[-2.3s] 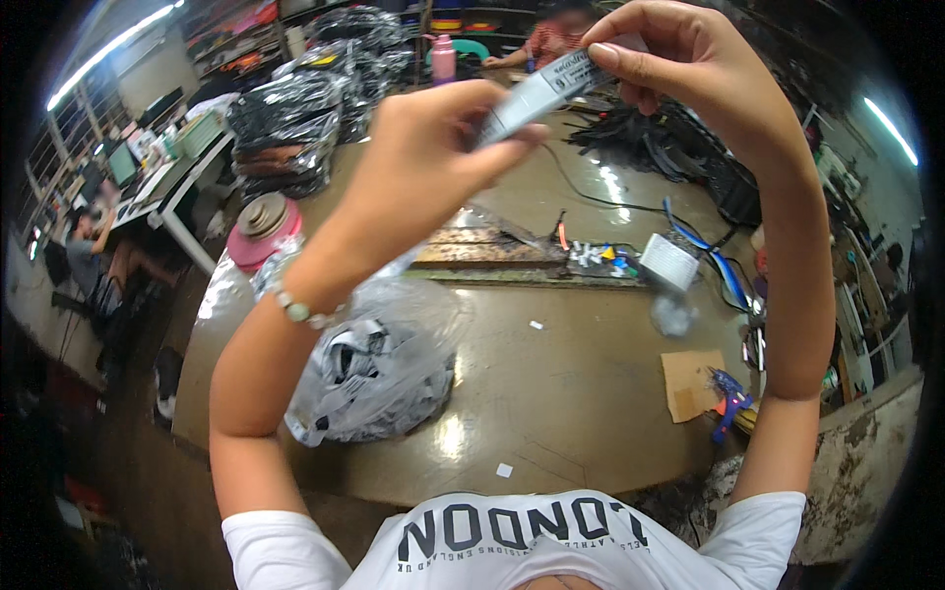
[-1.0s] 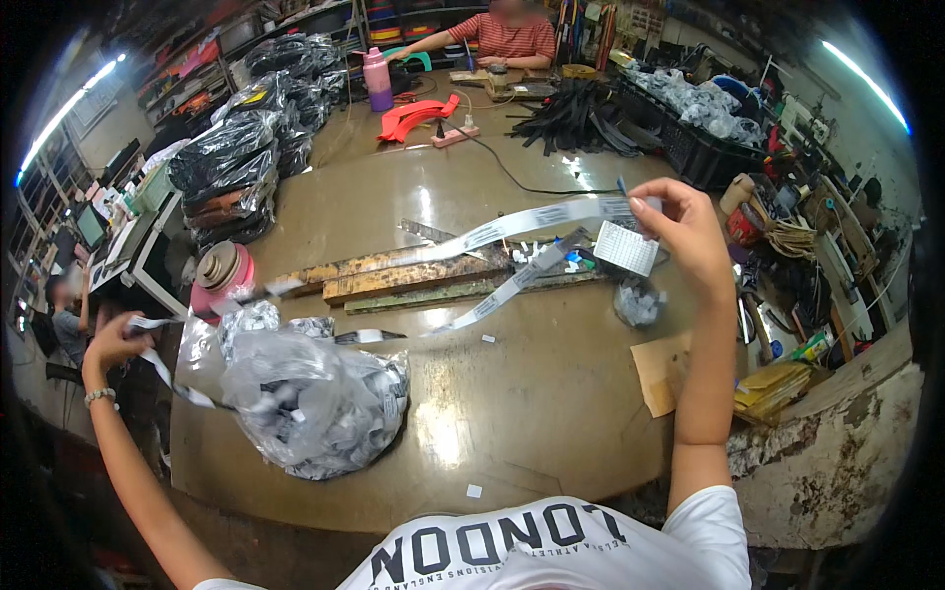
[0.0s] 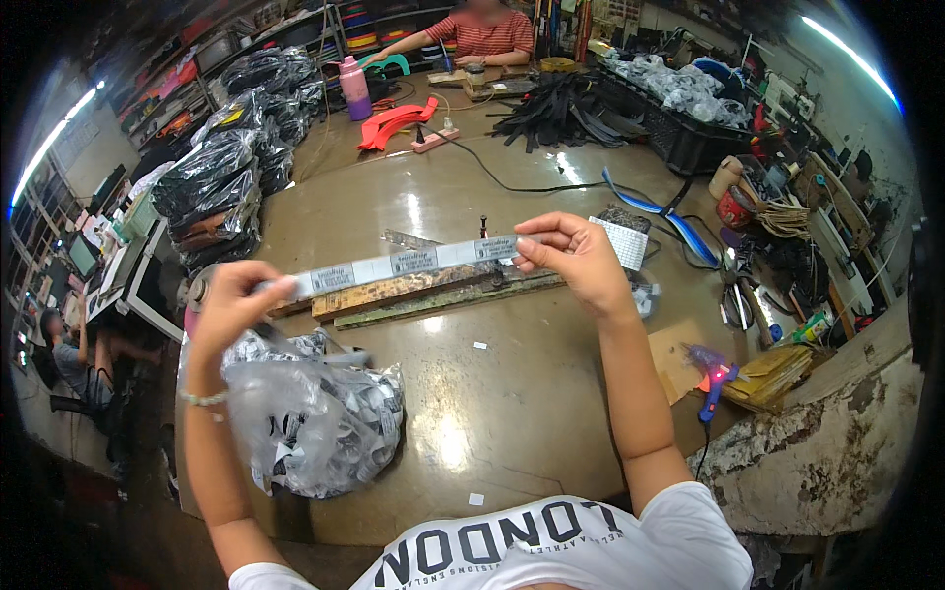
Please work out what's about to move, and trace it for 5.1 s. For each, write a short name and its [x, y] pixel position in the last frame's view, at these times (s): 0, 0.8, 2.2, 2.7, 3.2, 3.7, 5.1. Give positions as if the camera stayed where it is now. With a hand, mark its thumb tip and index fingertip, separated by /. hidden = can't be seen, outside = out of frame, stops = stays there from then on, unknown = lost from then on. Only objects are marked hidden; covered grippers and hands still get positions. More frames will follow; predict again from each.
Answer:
long white printed label ribbon: [406, 263] [381, 347] [457, 254] [457, 299] [391, 279] [374, 351] [476, 305]
left hand: [283, 284]/[276, 296] [475, 334]/[472, 300] [446, 260]/[444, 260] [400, 333]/[384, 333] [197, 315]/[197, 330] [479, 308]/[469, 276] [467, 307]/[465, 311]
right hand: [523, 244]/[516, 229] [482, 315]/[477, 307] [512, 240]/[506, 239] [534, 259]/[529, 256] [568, 228]/[561, 222] [498, 306]/[490, 296] [482, 293]/[477, 293]

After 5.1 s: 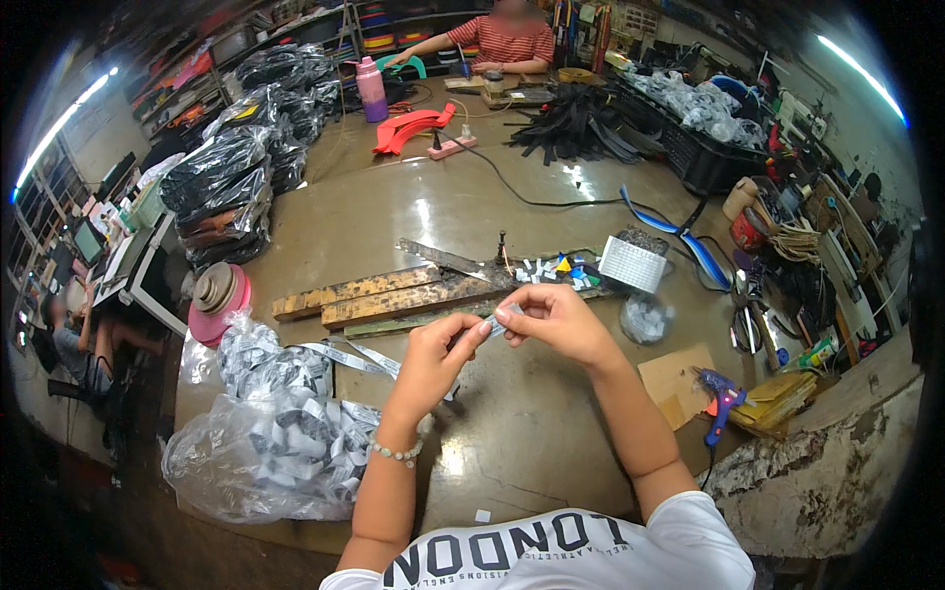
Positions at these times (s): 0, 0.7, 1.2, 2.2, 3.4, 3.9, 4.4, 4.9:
long white printed label ribbon: [495, 324] [486, 329] [492, 323] [495, 254] [497, 270] [494, 250] [505, 256] [505, 264]
left hand: [486, 327]/[482, 330] [483, 334]/[480, 324] [476, 331]/[473, 322] [489, 254]/[488, 255] [488, 271]/[484, 271] [489, 251]/[486, 251] [487, 257]/[487, 259] [483, 265]/[480, 267]
right hand: [503, 314]/[496, 312] [514, 325]/[505, 317] [512, 319]/[507, 311] [514, 243]/[511, 251] [510, 267]/[512, 273] [524, 245]/[524, 255] [534, 246]/[534, 251] [540, 254]/[540, 260]

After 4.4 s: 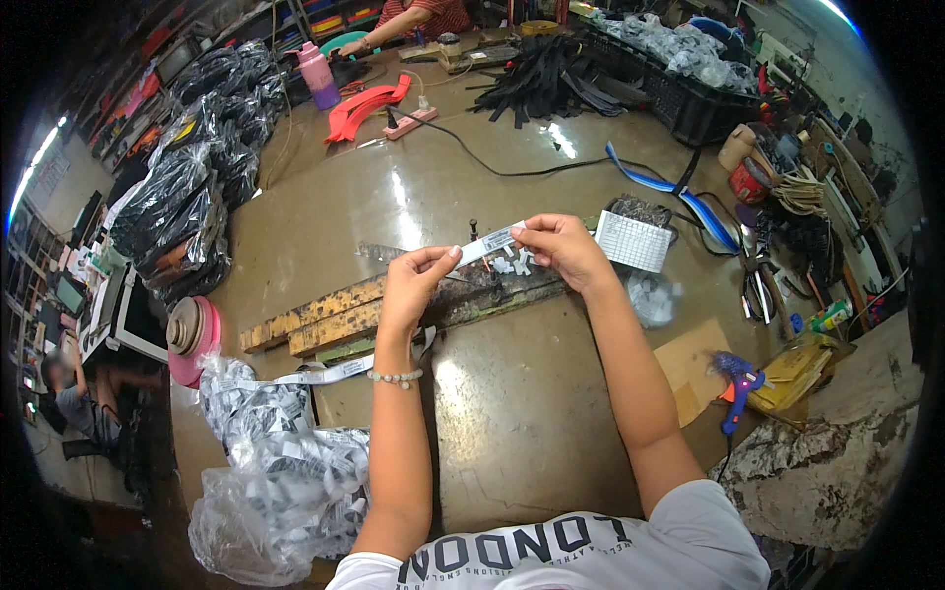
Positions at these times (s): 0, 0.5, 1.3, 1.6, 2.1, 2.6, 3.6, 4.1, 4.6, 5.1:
bunch of cut white labels: hidden hidden hidden [549, 255] [516, 245] [531, 244] [545, 234] [543, 240] [536, 267] [543, 306]
right hand: [513, 232]/[514, 237] [522, 239]/[523, 244] [521, 243]/[522, 250] [531, 225]/[524, 226] [488, 245]/[490, 253] [512, 247]/[519, 248] [519, 236]/[521, 244] [517, 244]/[521, 250] [527, 231]/[519, 235] [519, 319]/[545, 323]

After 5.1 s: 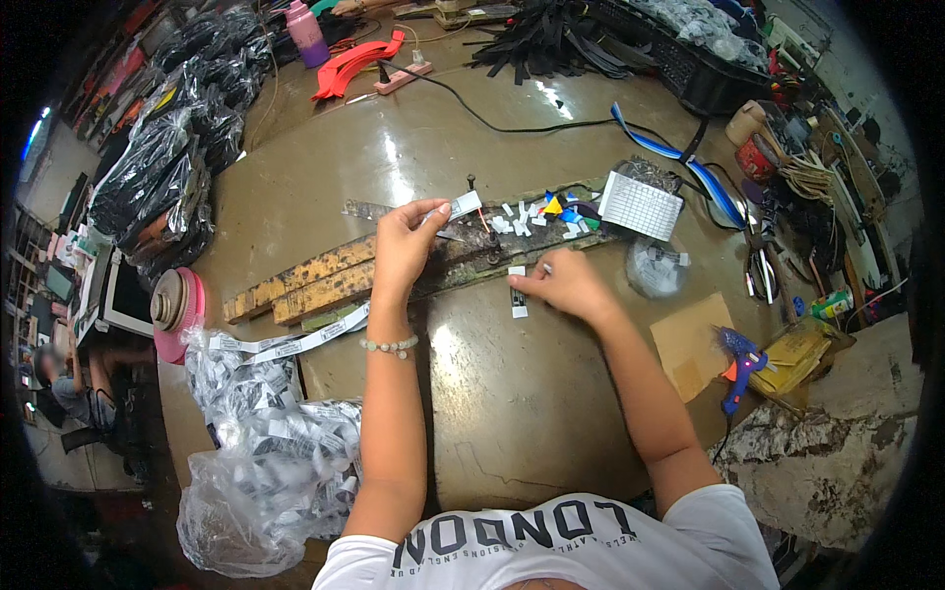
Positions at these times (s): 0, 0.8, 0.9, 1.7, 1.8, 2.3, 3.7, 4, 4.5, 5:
long white printed label ribbon: [462, 205] [473, 215] [472, 216] [462, 214] [462, 208] [481, 215] [474, 214] [473, 217] [464, 216] [482, 209]
bunch of cut white labels: [543, 270] [515, 200] [513, 201] [539, 203] [545, 195] [553, 189] [517, 197] [518, 201] [541, 196] [543, 187]
right hand: [517, 282]/[545, 287] [491, 200]/[491, 213] [487, 203]/[489, 213] [514, 209]/[526, 203] [516, 199]/[526, 196] [522, 197]/[527, 204] [499, 198]/[494, 205] [489, 207]/[494, 213] [513, 206]/[520, 206] [510, 197]/[518, 202]

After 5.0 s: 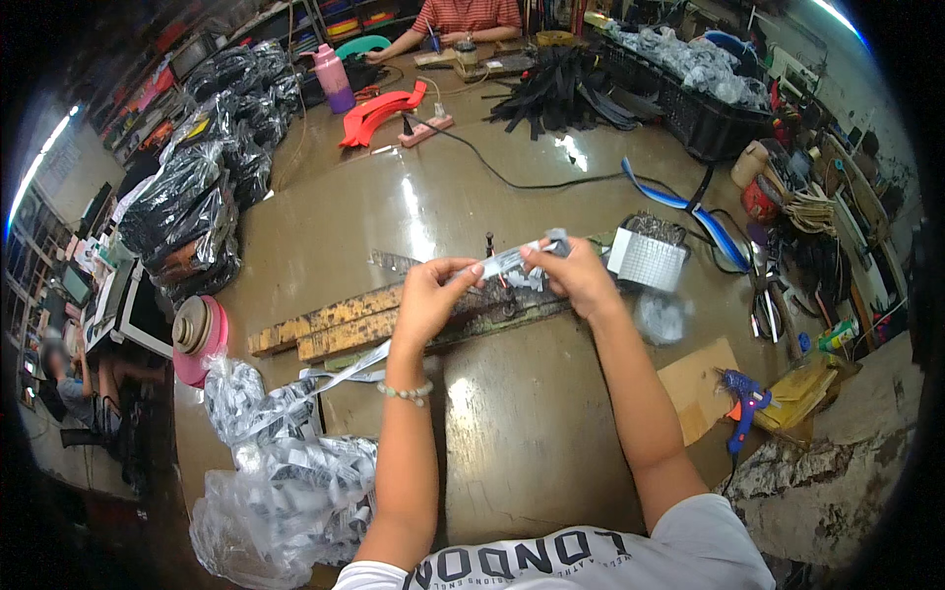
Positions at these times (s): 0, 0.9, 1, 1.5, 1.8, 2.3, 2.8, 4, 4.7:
long white printed label ribbon: [499, 264] [482, 272] [487, 268] [493, 271] [490, 275] [494, 265] [492, 270] [485, 273] [484, 279]
bunch of cut white labels: [555, 243] [557, 245] [560, 257] [533, 253] [528, 260] [538, 251] [561, 244] [533, 251] [526, 261]
left hand: [478, 270]/[477, 268] [467, 274]/[467, 273] [470, 272]/[470, 270] [476, 272]/[475, 272] [475, 276]/[474, 275] [483, 265]/[479, 266] [459, 277]/[457, 277] stops
right hand: [525, 253]/[532, 258] [540, 251]/[547, 258] [553, 233]/[549, 243] [507, 260]/[510, 266] [504, 267]/[509, 271] [510, 256]/[519, 266] [535, 252]/[547, 261] [509, 258]/[513, 267] [504, 269]/[512, 275]

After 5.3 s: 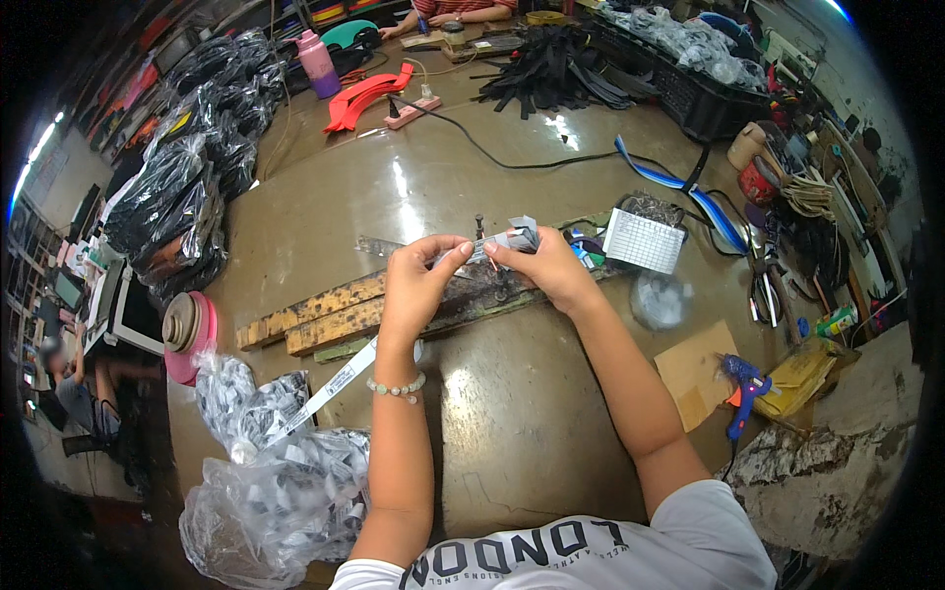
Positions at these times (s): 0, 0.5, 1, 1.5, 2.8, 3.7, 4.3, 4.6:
long white printed label ribbon: [477, 251] [484, 250] [471, 275] [494, 251] [485, 259] [480, 255] [476, 246] [480, 253]
bunch of cut white labels: [520, 235] [552, 220] [553, 217] [545, 220] [547, 230] [520, 236] [538, 222] [540, 222]
left hand: [468, 250]/[463, 248] [452, 261]/[452, 262] [454, 249]/[458, 264] [474, 256]/[473, 264] [462, 260]/[461, 267] [467, 257]/[467, 261] [464, 248]/[462, 253] [462, 262]/[461, 263]
right hand: [492, 247]/[498, 252] [527, 237]/[537, 239] [526, 237]/[534, 239] [516, 241]/[529, 240] [526, 244]/[534, 247] [494, 243]/[499, 251] [507, 234]/[512, 239] [511, 234]/[518, 242]

